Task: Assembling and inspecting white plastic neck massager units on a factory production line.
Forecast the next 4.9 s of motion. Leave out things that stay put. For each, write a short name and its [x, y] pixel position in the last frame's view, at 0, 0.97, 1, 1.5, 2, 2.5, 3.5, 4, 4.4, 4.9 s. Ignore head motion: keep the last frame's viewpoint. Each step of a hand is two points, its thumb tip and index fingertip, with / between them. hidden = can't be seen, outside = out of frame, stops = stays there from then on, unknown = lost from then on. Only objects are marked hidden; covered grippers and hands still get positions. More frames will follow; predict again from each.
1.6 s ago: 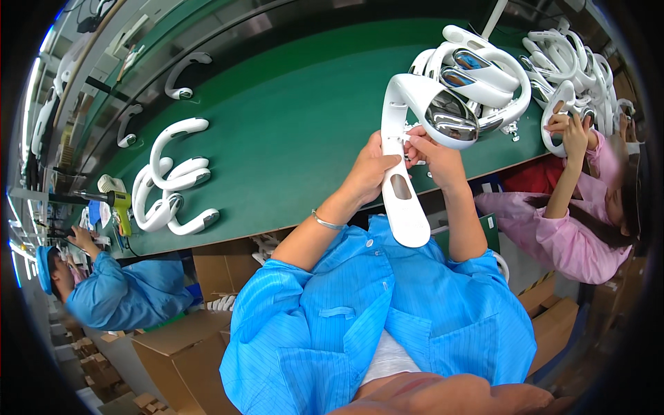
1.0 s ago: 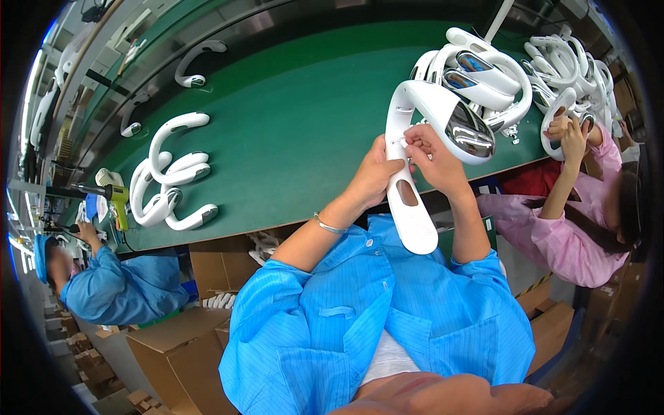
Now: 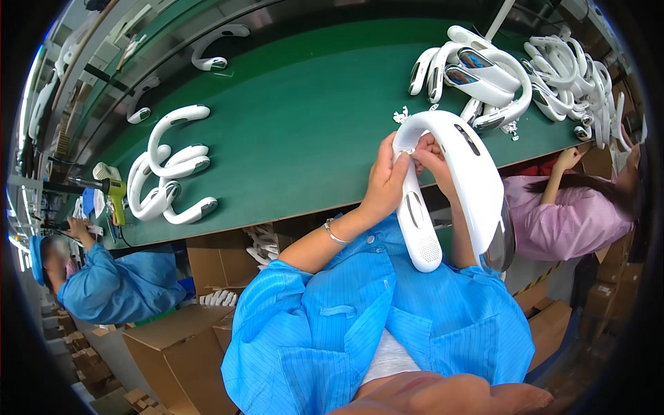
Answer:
white U-shaped neck massager: [431, 122] [413, 104] [407, 98] [360, 98] [377, 55] [405, 53] [409, 61] stops
white U-shaped neck massager: [199, 48] [199, 48] [199, 48] [199, 48] [199, 48] [254, 16] [273, 9] [431, 59] [422, 67] [428, 90]
left hand: [406, 158]/[408, 141] [397, 146]/[402, 134] [395, 142]/[402, 133] [380, 134]/[388, 137] [382, 83]/[385, 92] [256, 36]/[251, 35] [279, 46]/[286, 46] [393, 137]/[388, 115] [401, 137]/[399, 125] [396, 139]/[400, 127]
right hand: [415, 151]/[414, 141] [410, 149]/[406, 144] [410, 147]/[405, 142] [409, 156]/[398, 146] [364, 130]/[351, 103] [374, 97]/[363, 78] [442, 126]/[440, 118] [438, 121]/[432, 115] [414, 132]/[408, 129] [404, 140]/[404, 133]

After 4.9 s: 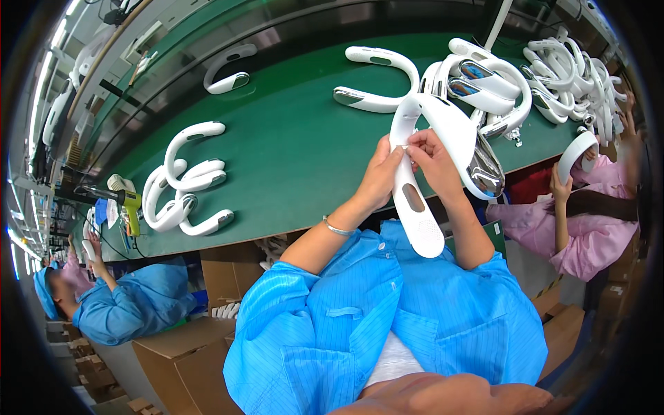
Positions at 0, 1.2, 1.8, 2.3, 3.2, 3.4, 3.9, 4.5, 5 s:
white U-shaped neck massager: [420, 106] [395, 102] [431, 148] [428, 158] [396, 119] [378, 107] [380, 107] [394, 60] [502, 44]
left hand: [404, 151]/[407, 140] [385, 147]/[397, 143] [407, 175]/[407, 145] [416, 178]/[412, 154] [395, 154]/[406, 149] [391, 148]/[405, 146] [391, 150]/[402, 152] [396, 100]/[409, 109] [340, 37]/[338, 39]
right hand: [411, 153]/[411, 146] [401, 154]/[394, 127] [418, 174]/[409, 131] [420, 189]/[403, 142] [420, 144]/[405, 134] [415, 140]/[400, 134] [397, 153]/[390, 144] [397, 145]/[394, 116] [492, 104]/[486, 87]

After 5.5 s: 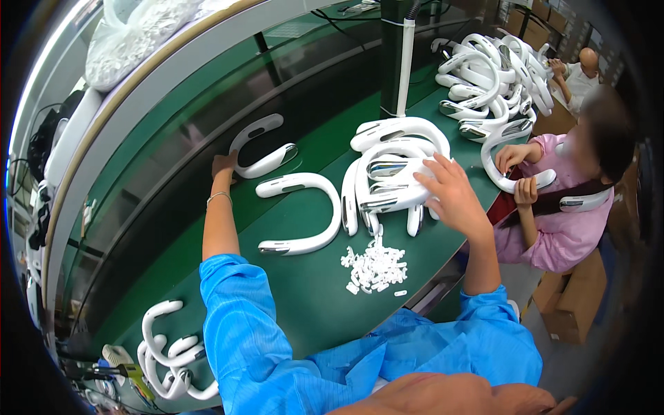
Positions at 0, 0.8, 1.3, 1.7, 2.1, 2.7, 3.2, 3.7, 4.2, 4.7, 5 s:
white U-shaped neck massager: [237, 150] [197, 180] [266, 287] [281, 319] [293, 336] [307, 338] [303, 331] [299, 306] [293, 315] [292, 312] [302, 310]
small white plastic plug: hidden hidden hidden hidden [392, 254] [341, 286] [339, 294] [341, 295] [343, 296] [322, 301] [329, 301]
left hand: [234, 152]/[224, 161] [205, 202]/[212, 195] [290, 276]/[287, 254] [302, 291]/[310, 282] [322, 302]/[322, 283] [314, 297]/[333, 291] [342, 302]/[338, 289] [336, 303]/[321, 288] [331, 305]/[314, 288] [328, 312]/[310, 296] [334, 317]/[316, 296]
right hand: [435, 202]/[421, 178] [407, 266]/[395, 257] [402, 254]/[396, 244] [397, 251]/[398, 246] [396, 256]/[391, 252] [351, 281]/[346, 284] [347, 294]/[342, 293] [358, 296]/[347, 288] [350, 299]/[343, 287] [337, 307]/[331, 294] [348, 309]/[342, 297]

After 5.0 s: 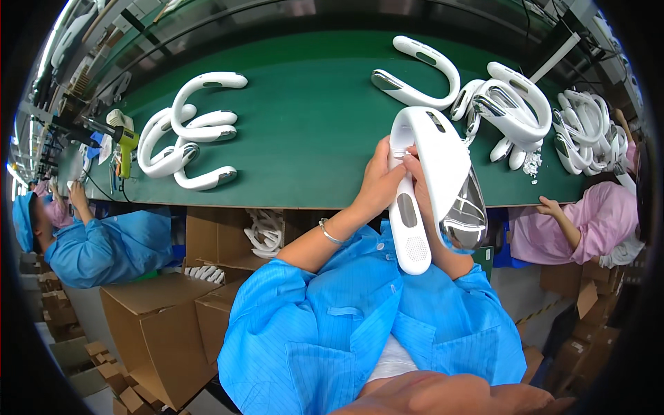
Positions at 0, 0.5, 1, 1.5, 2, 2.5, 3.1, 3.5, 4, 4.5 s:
white U-shaped neck massager: [417, 118] [437, 142] [442, 153] [434, 119] [407, 91] [462, 54] [462, 82] [467, 99] stops
white U-shaped neck massager: [178, 104] [178, 104] [178, 104] [178, 104] [178, 104] [178, 104] [178, 104] [183, 100] [185, 62] [363, 113]
left hand: [408, 165]/[403, 138] [411, 175]/[410, 144] [413, 179]/[415, 150] [411, 164]/[416, 149] [416, 128]/[421, 130] [451, 87]/[452, 98] [271, 130]/[269, 122] [185, 116]/[171, 119] [186, 87]/[178, 94] [366, 149]/[368, 142]
right hand: [416, 172]/[417, 159] [422, 180]/[423, 163] [426, 183]/[423, 163] [429, 168]/[422, 158] [433, 181]/[437, 149] [430, 136]/[428, 116] [423, 124]/[418, 90] [462, 155]/[464, 134] [479, 164]/[473, 150] [475, 156]/[473, 148]

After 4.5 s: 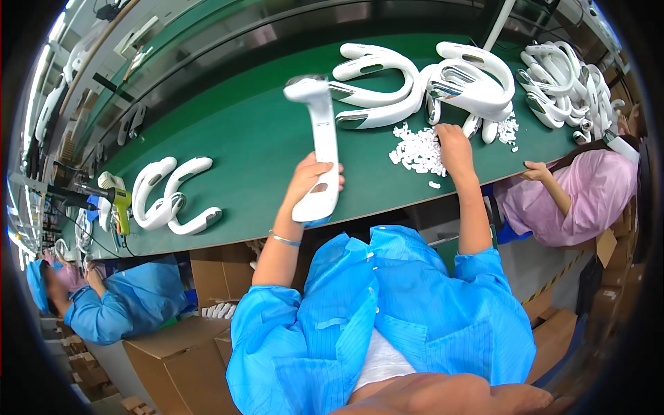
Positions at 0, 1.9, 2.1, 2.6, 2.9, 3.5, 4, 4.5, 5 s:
white U-shaped neck massager: [324, 130] [414, 131] [420, 131] [413, 137] [420, 145] [404, 121] [400, 80] [480, 60] [494, 76]
left hand: [332, 164]/[334, 157] [410, 190]/[405, 159] [403, 179]/[405, 159] [399, 183]/[409, 167] [405, 191]/[407, 169] [400, 174]/[406, 166] [411, 116]/[418, 118] [315, 91]/[318, 89] [275, 116]/[278, 113]
right hand: [445, 141]/[441, 134] [414, 185]/[411, 179] [412, 180]/[410, 164] [423, 191]/[413, 172] [416, 191]/[413, 165] [409, 179]/[404, 159] [405, 179]/[403, 157] [468, 105]/[453, 87] [487, 111]/[476, 89]

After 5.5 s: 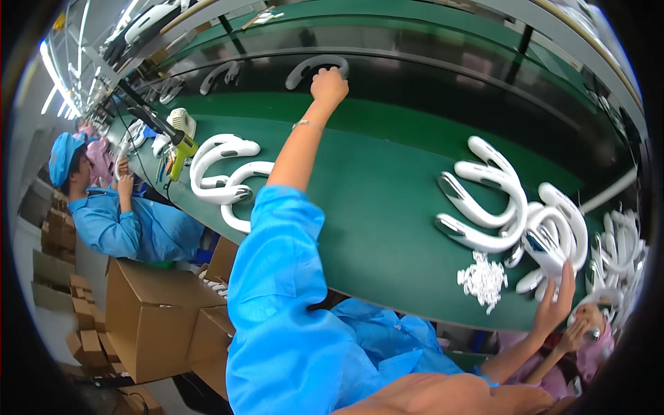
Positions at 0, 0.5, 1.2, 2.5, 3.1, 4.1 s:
white U-shaped neck massager: [320, 61] [367, 74] [412, 199] [439, 379] outside [479, 392]
left hand: [346, 85]/[335, 75] [363, 105]/[359, 96] [355, 158]/[351, 137] [420, 259]/[428, 253] [431, 281]/[437, 261] [441, 286]/[449, 273]
right hand: [557, 284]/[569, 267] [528, 278]/[531, 262] [506, 286]/[507, 282] [436, 259]/[434, 254] [436, 283]/[436, 277] [448, 293]/[452, 272]

